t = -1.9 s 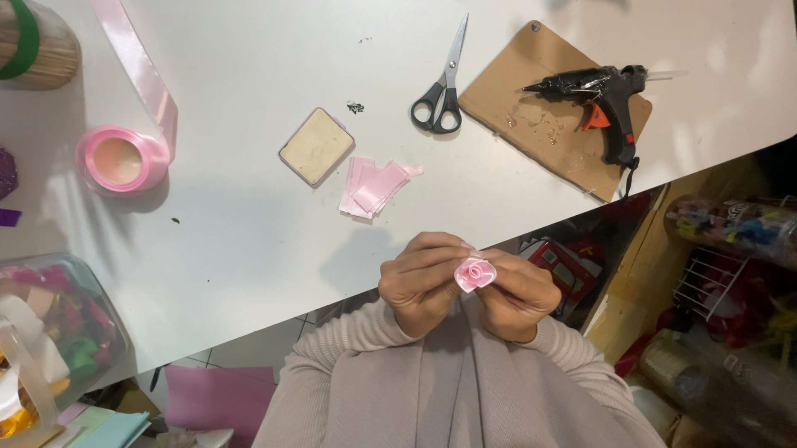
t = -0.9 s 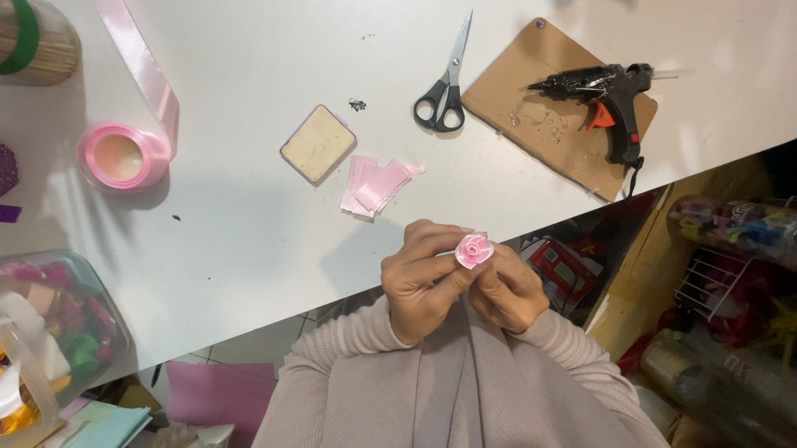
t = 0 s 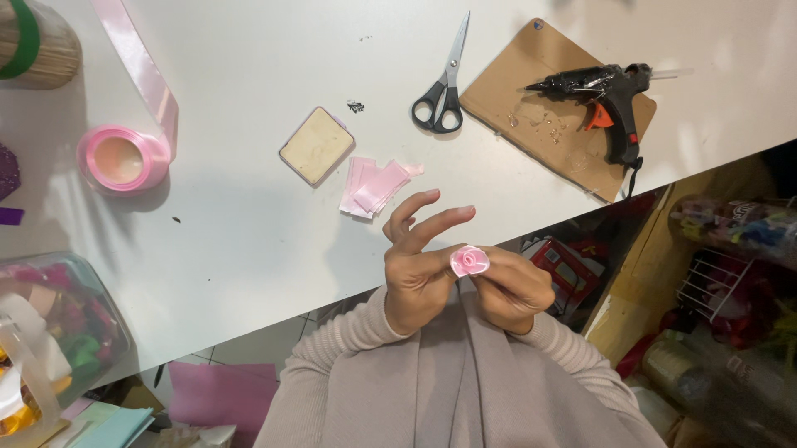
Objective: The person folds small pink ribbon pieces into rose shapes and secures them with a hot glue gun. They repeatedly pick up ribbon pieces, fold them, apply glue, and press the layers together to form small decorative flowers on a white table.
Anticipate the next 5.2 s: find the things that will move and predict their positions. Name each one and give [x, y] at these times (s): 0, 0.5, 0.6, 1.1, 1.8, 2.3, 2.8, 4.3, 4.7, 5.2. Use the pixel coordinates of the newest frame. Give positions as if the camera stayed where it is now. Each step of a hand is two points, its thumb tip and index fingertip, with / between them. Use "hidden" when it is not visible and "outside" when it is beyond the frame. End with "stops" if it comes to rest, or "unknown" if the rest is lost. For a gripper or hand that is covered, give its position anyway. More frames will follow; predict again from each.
pink ribbon rose on a wooden skewer: [470, 260] [469, 258] [468, 258] [477, 250] [473, 250] [468, 262] [469, 267] [482, 157] [451, 154] [453, 151]
left hand: [477, 263]/[482, 250] [486, 266]/[489, 246] [481, 266]/[484, 247] [481, 274]/[485, 242] [480, 264]/[488, 245] [481, 269]/[489, 254] [485, 271]/[490, 257] [360, 198]/[378, 194] [348, 216]/[332, 211] [367, 205]/[357, 202]
right hand: [464, 262]/[472, 269] [456, 266]/[468, 271] [454, 263]/[467, 268] [467, 265]/[475, 265] [463, 262]/[473, 263] [462, 267]/[471, 271] [464, 270]/[473, 273] [524, 177]/[521, 175] [491, 167]/[493, 168] [488, 171]/[497, 162]

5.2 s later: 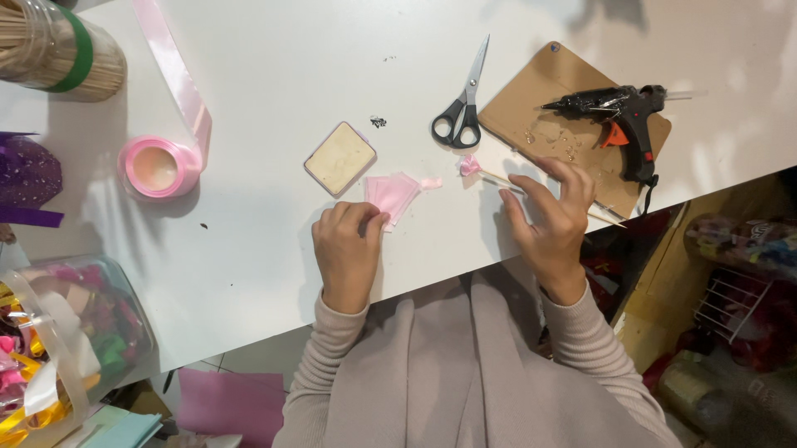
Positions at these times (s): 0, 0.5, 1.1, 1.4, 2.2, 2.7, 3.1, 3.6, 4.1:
black hot glue gun: [626, 111] [626, 111] [626, 111] [626, 111] [626, 113] [631, 160] [680, 200] [629, 229] [663, 264]
small pink ribbon piece: [397, 194] [386, 211] [381, 217] [398, 219] [492, 227] [512, 221] [540, 232] [570, 268] [553, 238]
stack of pink ribbon pieces: [377, 193] [380, 198] [379, 224] [385, 227] [386, 218] stops
left hand: [386, 217]/[375, 214] [370, 221]/[360, 196] [374, 212]/[371, 211] [404, 220]/[384, 209] [477, 226]/[470, 224] [492, 217]/[486, 218] [518, 229]/[513, 232] [551, 263]/[546, 255] [532, 241]/[523, 251]
right hand: [504, 187]/[513, 178] [436, 217]/[429, 219] [392, 217]/[389, 192] [411, 216]/[415, 214] [628, 149]/[637, 150] [620, 176]/[666, 177] [645, 216]/[670, 201] [558, 244]/[576, 234] [651, 299]/[629, 240]

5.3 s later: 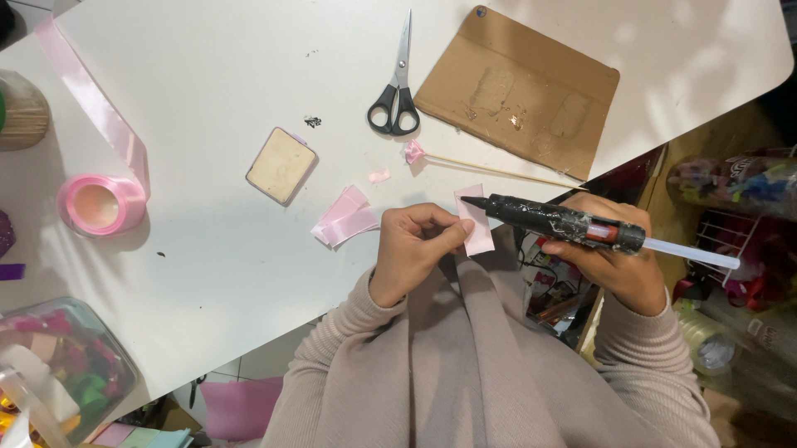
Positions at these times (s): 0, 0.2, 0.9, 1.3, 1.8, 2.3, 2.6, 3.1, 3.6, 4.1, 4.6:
black hot glue gun: [563, 224] [563, 223] [559, 246] [552, 240] [555, 230] [578, 93] [557, 91] stops
small pink ribbon piece: [474, 220] [474, 219] [449, 202] [449, 203] [444, 199] [442, 206] [446, 220] [448, 261] [427, 260] [431, 262] [436, 249]
left hand: [471, 224]/[466, 233] [470, 225]/[466, 234] [444, 208]/[443, 219] [445, 207]/[443, 218] [442, 204]/[441, 217] [438, 211]/[433, 222] [443, 222]/[433, 235] [442, 260]/[444, 257] [429, 244]/[435, 238] [431, 245]/[439, 237] [434, 232]/[442, 229]
right hand: [540, 248]/[551, 227] [539, 246]/[553, 229] [544, 273]/[553, 249] [539, 265]/[550, 246] [540, 253]/[547, 243] [585, 120]/[574, 106] [560, 143]/[568, 119] [455, 237]/[445, 222] [443, 233]/[428, 231] [448, 233]/[435, 245] [438, 221]/[440, 220]

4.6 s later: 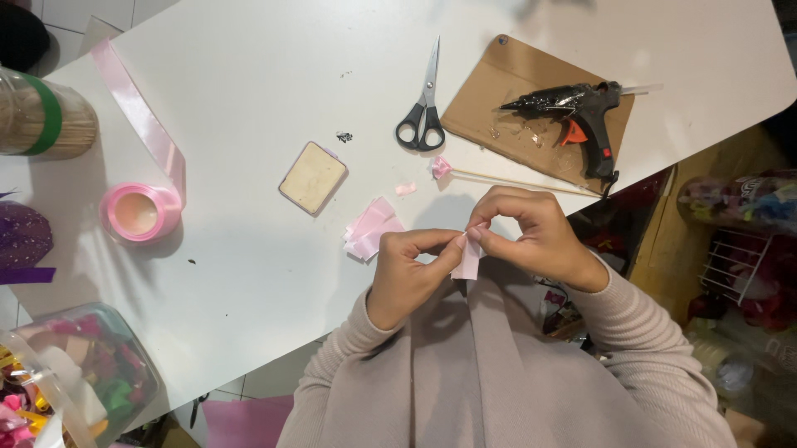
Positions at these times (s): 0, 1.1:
small pink ribbon piece: [467, 258] [451, 220]
left hand: [465, 241]/[472, 238] [442, 220]/[449, 230]
right hand: [470, 230]/[471, 229] [486, 236]/[486, 222]

